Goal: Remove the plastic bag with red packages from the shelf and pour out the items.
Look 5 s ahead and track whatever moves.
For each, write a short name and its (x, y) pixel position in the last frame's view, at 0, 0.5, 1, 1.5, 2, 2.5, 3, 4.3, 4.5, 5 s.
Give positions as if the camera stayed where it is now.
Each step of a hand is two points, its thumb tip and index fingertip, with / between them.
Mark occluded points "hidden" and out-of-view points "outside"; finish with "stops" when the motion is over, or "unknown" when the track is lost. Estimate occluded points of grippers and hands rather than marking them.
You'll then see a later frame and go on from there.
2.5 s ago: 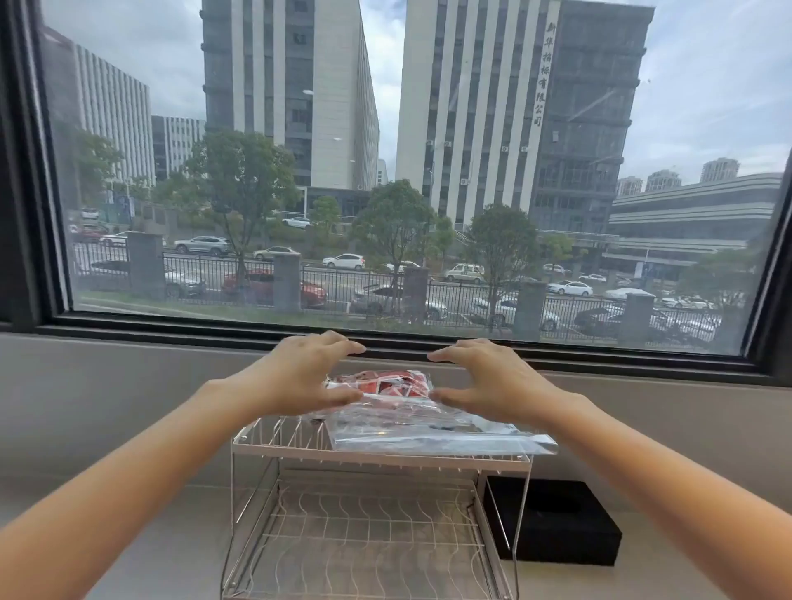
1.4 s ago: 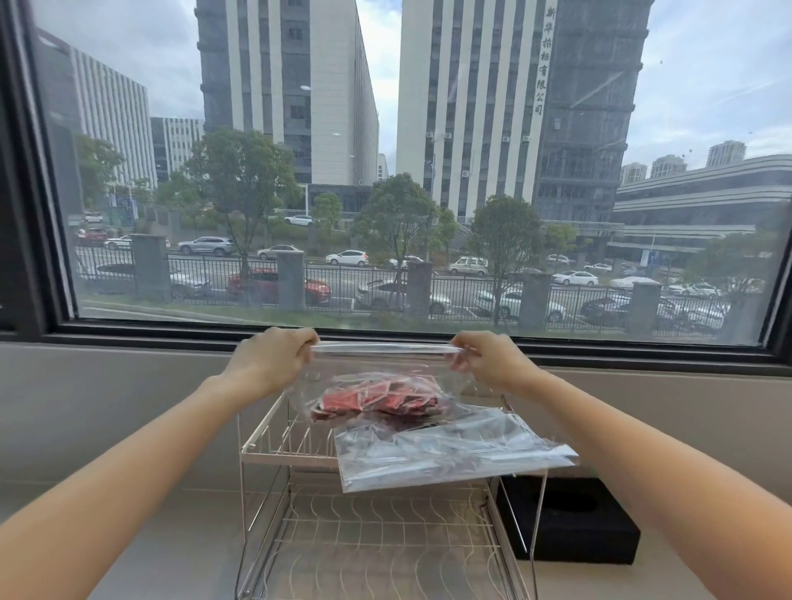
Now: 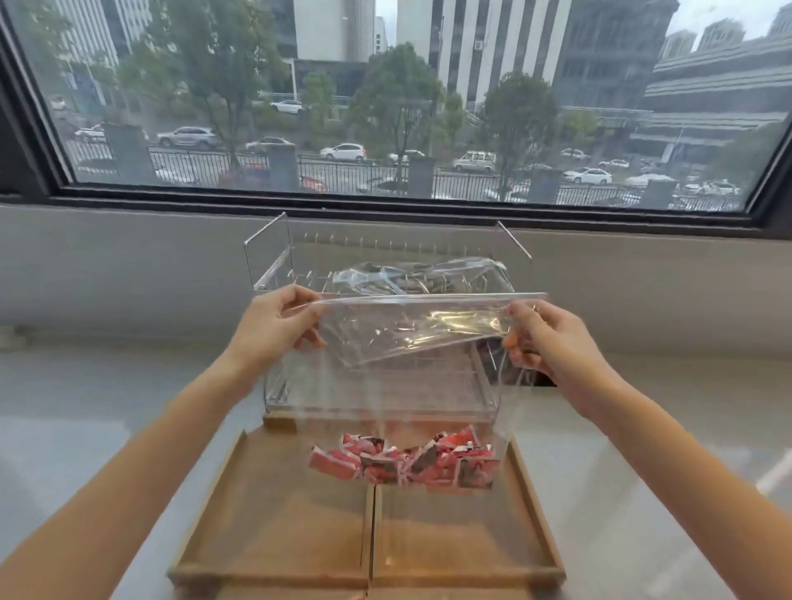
clear plastic bag for red packets: (408, 393) (403, 427) (406, 439) (399, 432) (408, 433) (401, 455) (402, 463) (406, 447) (412, 446) (411, 427)
bunch of red packets: (406, 461) (400, 488) (401, 492) (395, 499) (393, 503) (391, 505) (394, 508) stops
left hand: (326, 308)/(327, 311) (359, 464)/(343, 409) (359, 487)/(357, 470) (350, 411)/(362, 404) (357, 404)/(373, 403) (360, 402)/(367, 391) (365, 413)/(358, 407) (347, 404)/(352, 399) (342, 404)/(347, 400) (336, 389)/(343, 388)
right hand: (508, 304)/(498, 317) (476, 418)/(488, 390) (459, 487)/(463, 461) (480, 391)/(485, 373) (413, 302)/(401, 316) (353, 384)/(355, 404) (355, 410)/(361, 412) (432, 319)/(409, 330) (465, 376)/(447, 393) (530, 275)/(501, 305)

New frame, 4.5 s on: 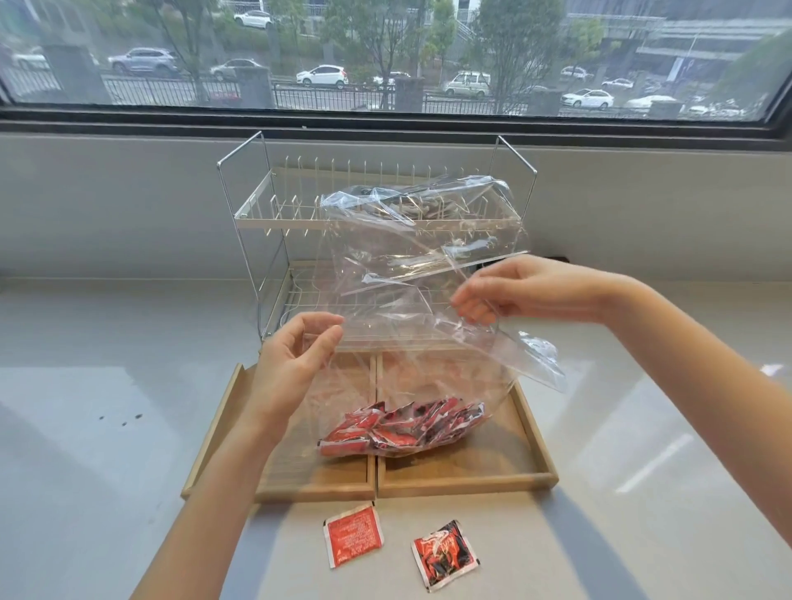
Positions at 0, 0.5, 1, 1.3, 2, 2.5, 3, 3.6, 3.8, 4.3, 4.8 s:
clear plastic bag for red packets: (415, 365) (413, 347) (406, 345) (405, 359) (398, 365) (336, 404) (309, 424) (310, 420) (305, 409) (300, 375) (293, 358)
bunch of red packets: (402, 428) (400, 426) (401, 424) (397, 425) (397, 425) (342, 449) (321, 471) (320, 415) (315, 402) (302, 374) (310, 391)
left hand: (340, 329)/(345, 324) (332, 315)/(339, 312) (328, 308)/(337, 303) (327, 365)/(327, 328) (364, 434)/(353, 419) (283, 451)/(282, 438) (247, 477)/(260, 478) (244, 422)/(255, 421) (229, 400)/(247, 400) (224, 358)/(226, 369) (210, 344)/(218, 350)
right hand: (469, 293)/(449, 312) (543, 177)/(508, 216) (476, 427)/(471, 375) (443, 417)/(450, 386) (432, 430)/(441, 416) (380, 434)/(392, 421) (358, 445)/(360, 464) (368, 398)/(364, 409) (369, 383)/(363, 393) (366, 337)/(358, 356) (384, 311)/(376, 300)

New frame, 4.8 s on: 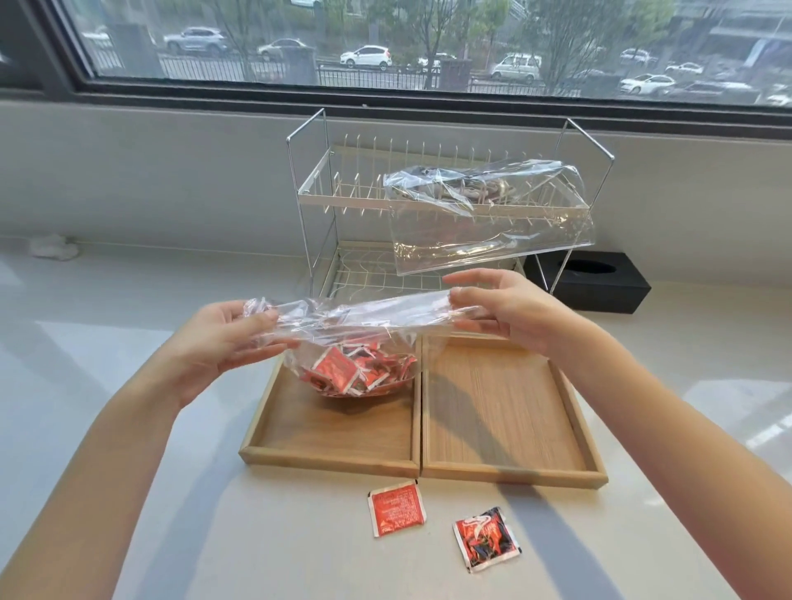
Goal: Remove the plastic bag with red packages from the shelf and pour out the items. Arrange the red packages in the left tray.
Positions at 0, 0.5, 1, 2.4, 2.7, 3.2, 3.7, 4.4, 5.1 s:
clear plastic bag for red packets: (356, 332) (349, 253) (389, 336) (405, 407) (410, 415) (436, 403) (515, 397) (693, 411) (706, 372)
bunch of red packets: (358, 367) (350, 391) stops
left hand: (281, 311)/(288, 318) (223, 224)/(232, 219) (281, 341)/(285, 326) (316, 371)/(315, 374) (318, 376)/(321, 368) (324, 374)/(340, 372) (349, 382)/(392, 382) (535, 348)/(570, 334) (615, 322)/(621, 303)
right hand: (447, 292)/(437, 282) (453, 224)/(443, 211) (483, 334)/(480, 280) (475, 363)/(472, 363) (485, 370)/(484, 366) (539, 376)/(535, 365) (622, 375)/(613, 375) (791, 350)/outside (771, 335)/(766, 316)

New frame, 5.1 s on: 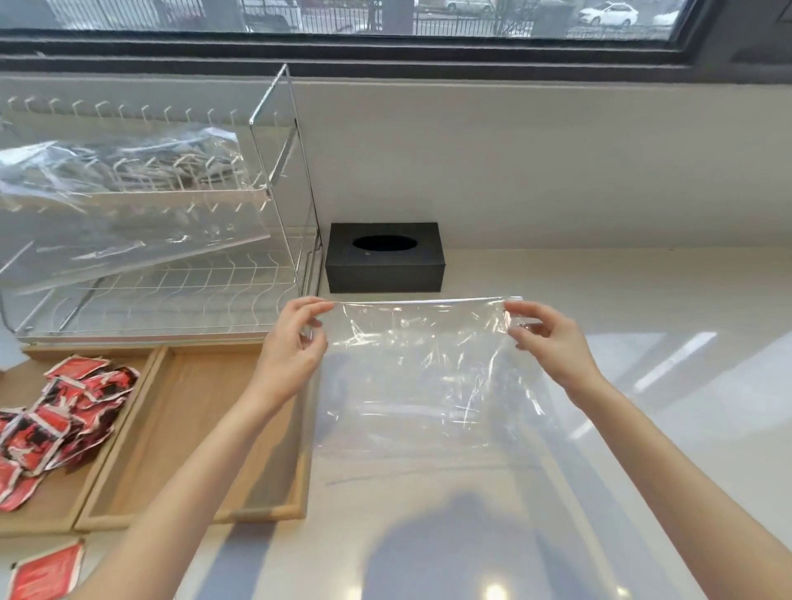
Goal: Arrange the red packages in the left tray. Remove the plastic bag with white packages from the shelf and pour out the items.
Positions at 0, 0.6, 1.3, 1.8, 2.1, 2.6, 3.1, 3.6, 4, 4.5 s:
clear plastic bag for red packets: (423, 377) (412, 344) (408, 348) stops
clear plastic bag of white packets: (130, 195) (130, 195) (130, 195) (130, 195) (130, 195) (130, 195) (130, 195) (130, 195) (119, 175) (4, 32)
left hand: (323, 328)/(338, 302) (368, 327)/(346, 284) (387, 344)/(373, 317) (350, 358)/(332, 318) (296, 386)/(278, 339) (174, 363)/(154, 305) (49, 268)/(20, 197) (43, 213)/(43, 154) outside/(25, 130) outside
right hand: (508, 325)/(499, 304) (464, 320)/(469, 297) (421, 347)/(431, 316) (388, 361)/(398, 314) (336, 391)/(344, 335) (209, 368)/(226, 298) (162, 268)/(154, 189) (183, 186)/(157, 142) (140, 98)/(139, 89) outside

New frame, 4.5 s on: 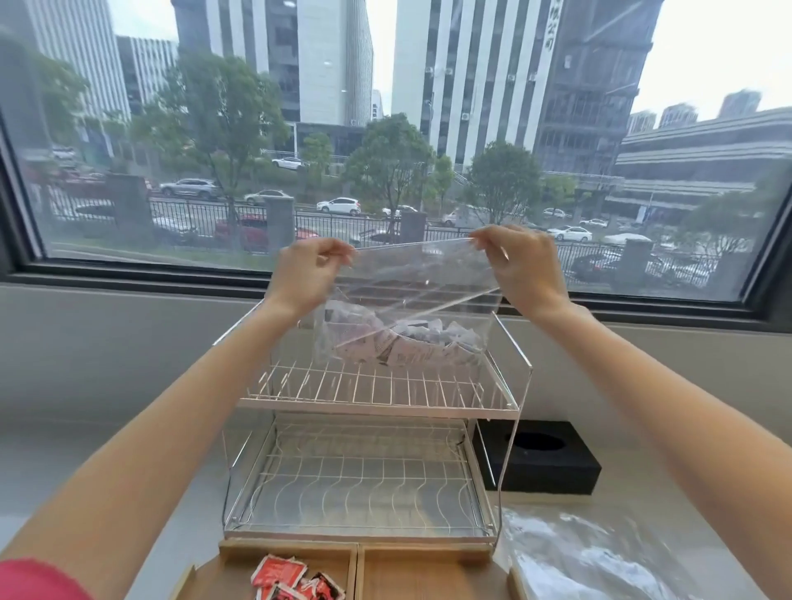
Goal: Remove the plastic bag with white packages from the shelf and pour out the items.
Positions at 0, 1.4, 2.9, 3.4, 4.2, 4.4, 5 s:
clear plastic bag of white packets: (403, 312) outside outside outside outside outside outside
left hand: (346, 248)/(354, 245) (331, 550)/(355, 548) (343, 589)/(346, 588) (344, 591)/(354, 594) outside outside (357, 587)/(361, 572)
right hand: (482, 236)/(470, 232) (415, 599)/(401, 553) (402, 546)/(397, 546) (387, 535)/(371, 579) outside outside/(351, 584) (387, 580)/(379, 556)

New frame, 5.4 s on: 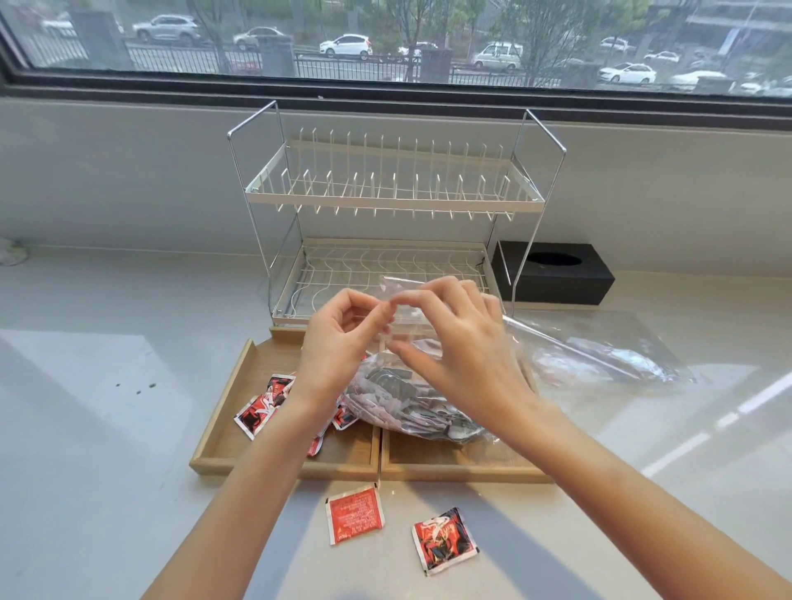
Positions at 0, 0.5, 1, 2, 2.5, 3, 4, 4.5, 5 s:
clear plastic bag of white packets: (421, 377) (419, 373) (413, 373) (438, 366) (438, 358) (435, 346) (432, 355) (430, 403) (423, 380)
left hand: (396, 303)/(390, 310) (387, 305)/(396, 313) (360, 297)/(365, 305) (413, 308)/(414, 285) (396, 329)/(412, 332) (375, 320)/(390, 323) (374, 319)/(393, 316) (389, 437)/(378, 387) (382, 374)/(375, 371)
right hand: (390, 336)/(397, 307) (396, 324)/(396, 311) (402, 335)/(402, 337) (420, 261)/(420, 270) (476, 311)/(459, 336) (526, 277)/(490, 288) (484, 451)/(476, 408) (507, 416)/(488, 422) (466, 391)/(457, 390)

